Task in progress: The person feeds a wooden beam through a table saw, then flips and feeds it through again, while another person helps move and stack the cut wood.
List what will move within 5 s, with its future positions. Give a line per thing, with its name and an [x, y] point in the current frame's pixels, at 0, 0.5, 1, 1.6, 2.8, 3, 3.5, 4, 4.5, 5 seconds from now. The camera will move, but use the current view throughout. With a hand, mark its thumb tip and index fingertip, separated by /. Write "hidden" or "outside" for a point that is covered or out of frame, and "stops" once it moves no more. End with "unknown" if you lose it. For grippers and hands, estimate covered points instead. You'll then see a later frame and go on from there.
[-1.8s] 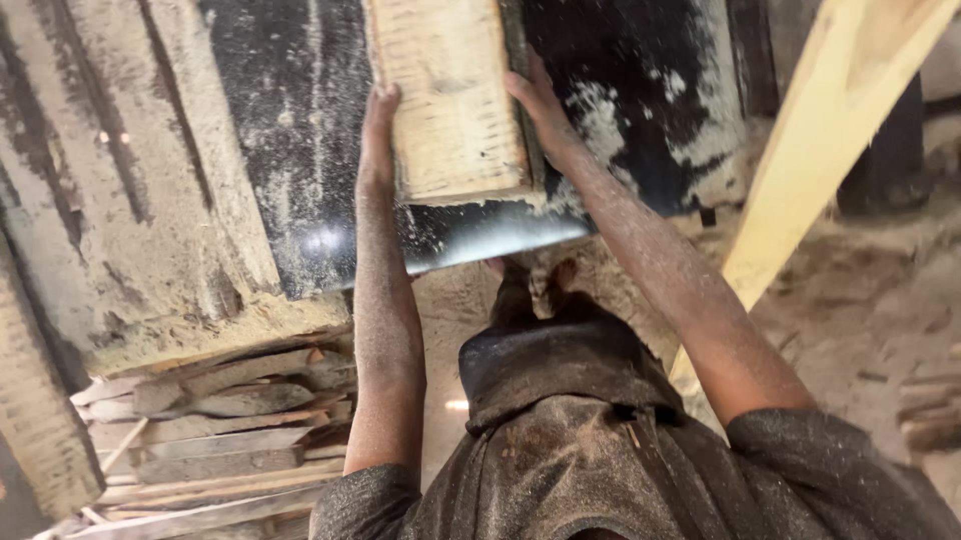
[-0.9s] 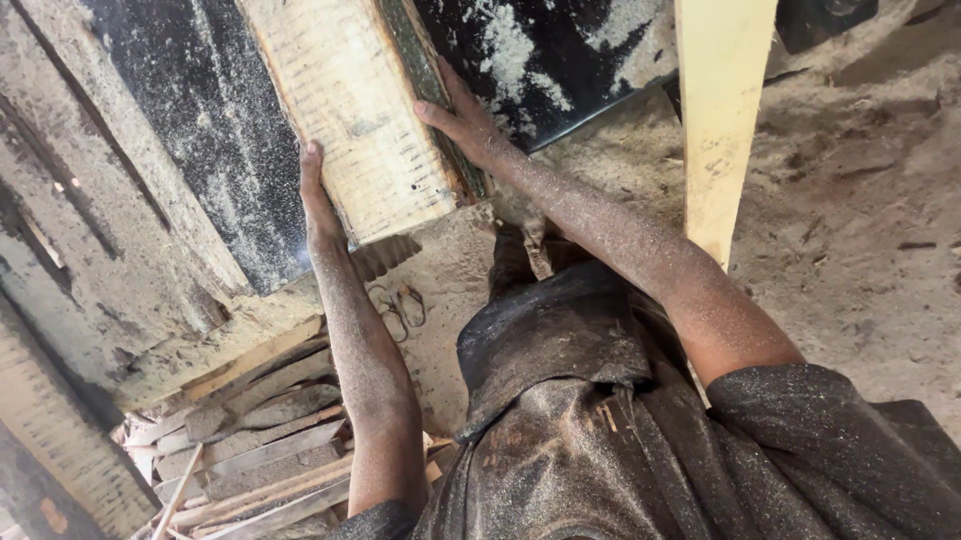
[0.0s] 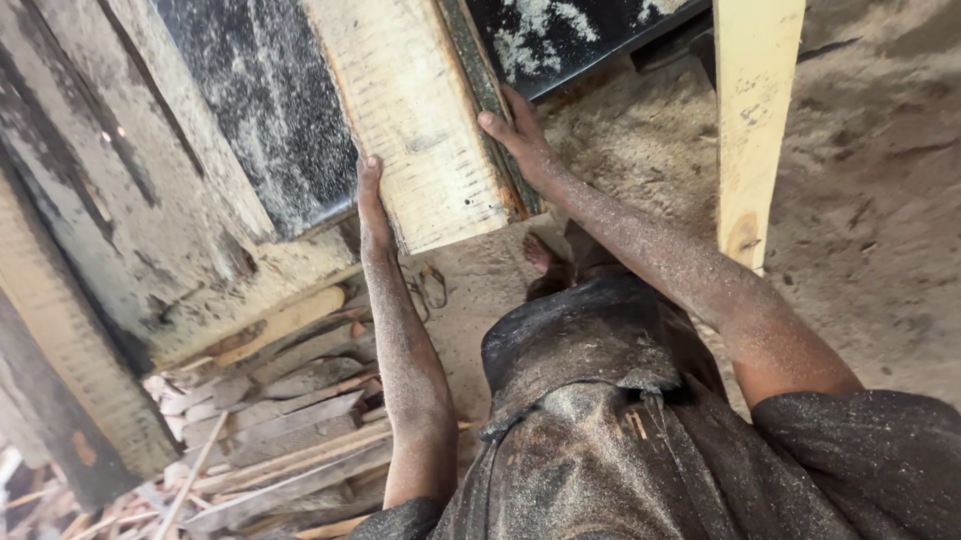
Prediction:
thick wooden beam: [408, 117] [445, 176] [473, 233] [499, 292] [541, 407] [550, 431] [560, 469] [561, 480] outside outside
bark-edged wooden slab: [488, 102] [523, 145] [550, 194] [577, 254] [613, 385] [624, 411] [632, 442] [628, 450] [640, 519] [757, 492]
left hand: [374, 161]/[377, 138] [388, 204]/[380, 174] [413, 265]/[399, 230] [435, 323]/[418, 281] [491, 454]/[474, 398] [498, 473]/[476, 414] [513, 525]/[503, 464] outside/[540, 502] outside outside
right hand: [488, 117]/[510, 88] [535, 135]/[507, 157] [547, 213]/[528, 214] [563, 272]/[545, 268] [607, 406]/[597, 394] [612, 424]/[598, 413] [644, 452]/[620, 446] [655, 472]/[636, 469] outside/[656, 535] [815, 539]/outside

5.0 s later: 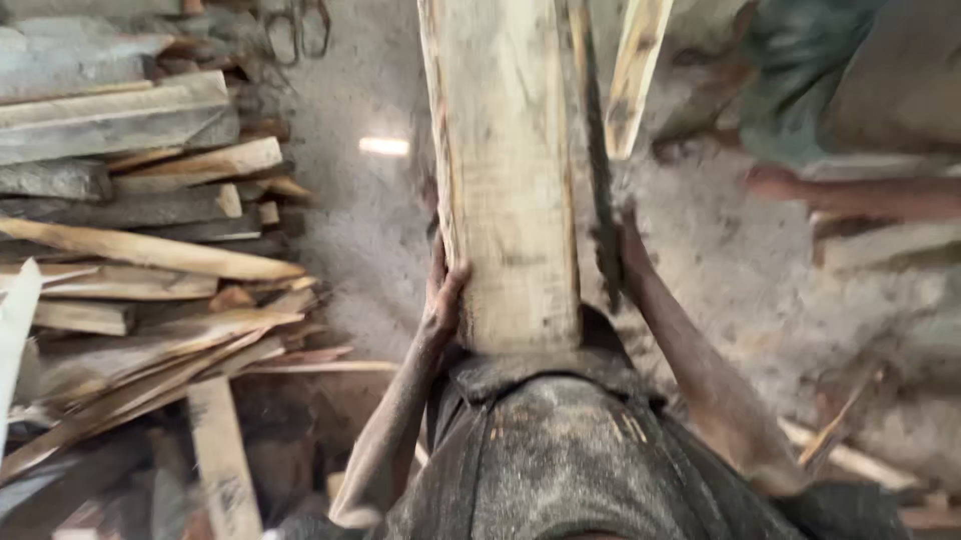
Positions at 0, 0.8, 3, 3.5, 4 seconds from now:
thick wooden beam: [503, 172] outside hidden hidden hidden
bark-edged wooden slab: [596, 158] outside [516, 46] outside outside
left hand: [469, 265]/[445, 220] [484, 31]/[450, 12] unknown
right hand: [632, 207]/[596, 236] [717, 77]/[729, 90] [684, 323]/[692, 328] [649, 73]/[610, 130] outside

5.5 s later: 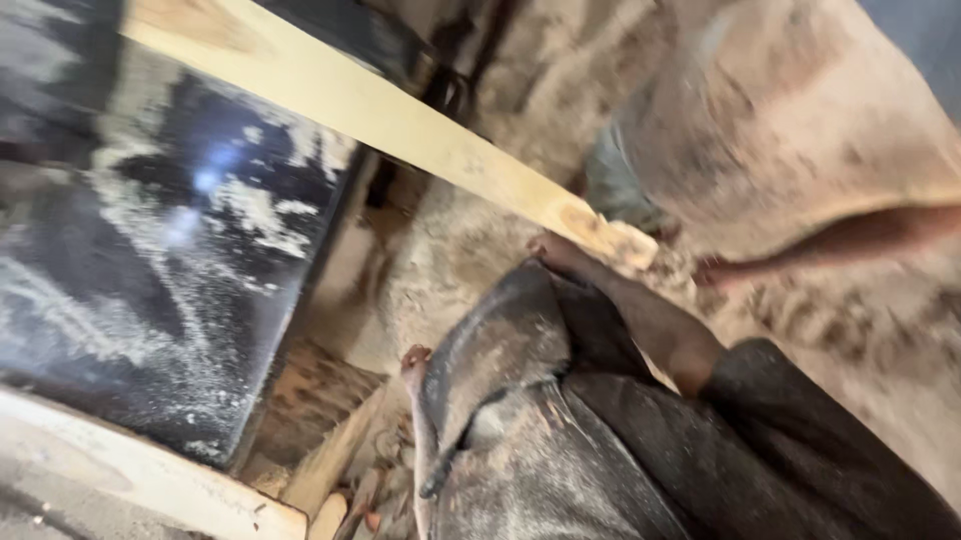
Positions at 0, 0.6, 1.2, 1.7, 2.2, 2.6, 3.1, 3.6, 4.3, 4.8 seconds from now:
thin sawn wooden plank: hidden hidden hidden hidden hidden hidden hidden hidden [95, 209] [122, 209]
left hand: [423, 325]/[420, 319] [379, 373]/[384, 366] [185, 357]/[159, 374] [314, 191]/[271, 168] [275, 245]/[265, 229] [251, 321]/[228, 319] [180, 295]/[156, 305] [129, 290]/[137, 300] [182, 309]/[180, 310] [130, 299]/[164, 297]
right hand: [523, 253]/[527, 250] [537, 277]/[534, 276] [470, 276]/[474, 263] [498, 311]/[511, 305] [498, 267]/[505, 259] [426, 235]/[423, 229] [269, 203]/[274, 196] [269, 196]/[276, 190] [264, 186]/[271, 182] [149, 206]/[173, 201]

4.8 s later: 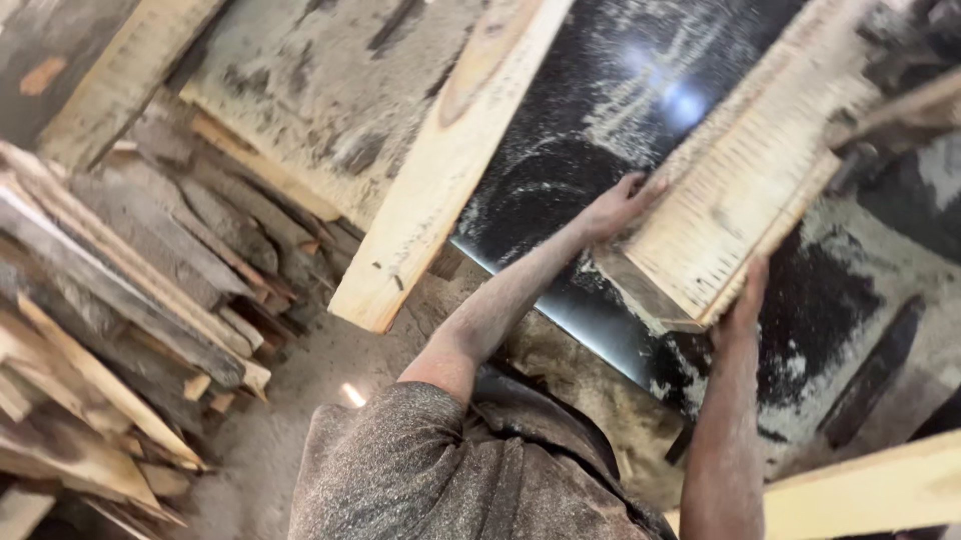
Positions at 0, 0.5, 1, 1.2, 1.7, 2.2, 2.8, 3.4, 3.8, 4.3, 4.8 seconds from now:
thick wooden beam: [736, 172] [685, 228] [655, 259] [651, 267] [618, 306] [579, 324] [550, 370] [546, 371] [514, 407] [490, 440] [458, 476]
thin sawn wooden plank: [773, 237] [739, 266] [707, 322] [694, 327] [657, 360] [619, 371] [600, 420] [596, 421] [559, 462] [534, 495] outside
left hand: [656, 189]/[632, 179] [663, 204]/[629, 177] [632, 237]/[613, 213] [615, 247]/[601, 228] [591, 285]/[587, 269] [564, 317]/[545, 274] [523, 346]/[531, 298] [494, 380]/[503, 337] [462, 418]/[478, 366] [428, 456]/[456, 406] [400, 485]/[424, 426]
right hand: [767, 262]/[747, 242] [735, 275]/[709, 250] [709, 310]/[724, 280] [696, 321]/[711, 293] [660, 352]/[681, 321] [636, 368]/[612, 345] [603, 394]/[581, 374] [574, 421]/[548, 397] [554, 456]/[534, 428] [529, 486]/[515, 457] [500, 524]/[477, 491]

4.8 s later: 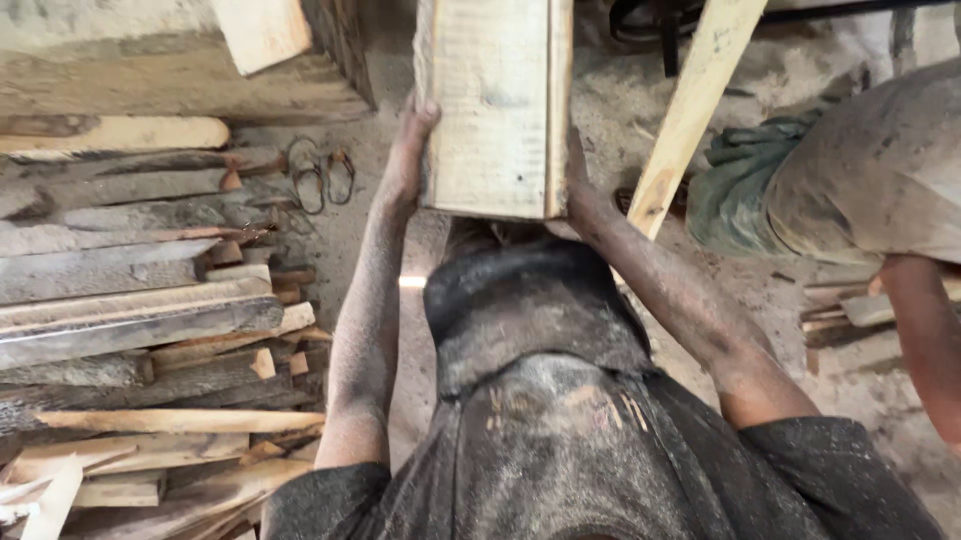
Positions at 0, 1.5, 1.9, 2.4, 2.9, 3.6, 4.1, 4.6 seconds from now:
thick wooden beam: [485, 105] [497, 235] [504, 266] [505, 314] [492, 364] [539, 456] [552, 433] [544, 298]
thin sawn wooden plank: [559, 108] [574, 232] [580, 260] [575, 312] [556, 374] [659, 418] [766, 389] outside
left hand: [431, 106]/[419, 87] [437, 243]/[416, 201] [443, 282]/[423, 236] [446, 338]/[426, 285] [434, 393]/[414, 333] [511, 518]/[480, 452] [528, 511]/[496, 447] [513, 374]/[481, 329]
right hand: [554, 116]/[516, 122] [556, 237]/[521, 230] [560, 268]/[530, 258] [557, 316]/[529, 301] [536, 381]/[506, 358] [682, 447]/[654, 435] [806, 458]/[824, 462] [576, 389]/[596, 298]

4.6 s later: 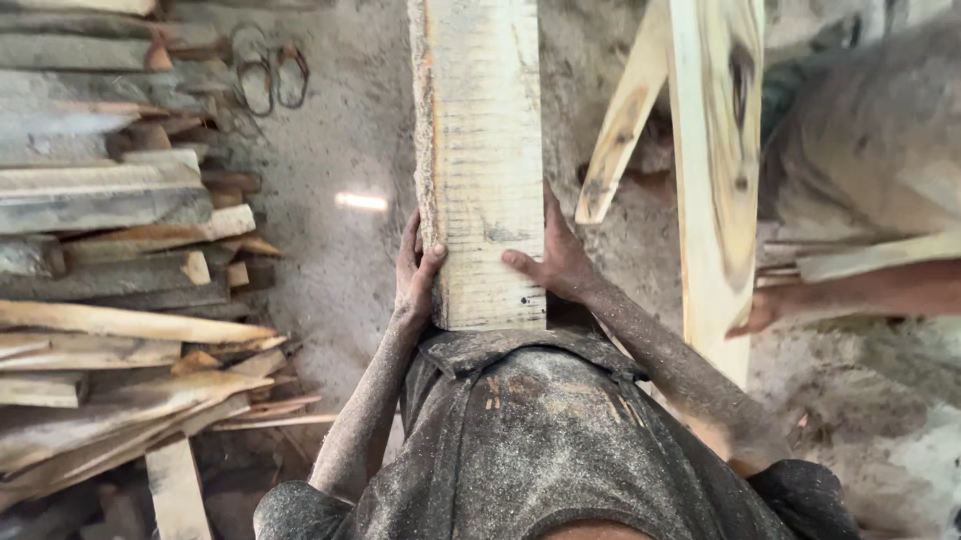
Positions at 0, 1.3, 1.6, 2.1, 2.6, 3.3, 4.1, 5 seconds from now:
thick wooden beam: [480, 165] outside outside hidden hidden hidden hidden hidden
left hand: [441, 245]/[417, 208] outside outside outside outside outside outside outside
right hand: [503, 257]/[538, 172] outside outside outside outside outside outside outside

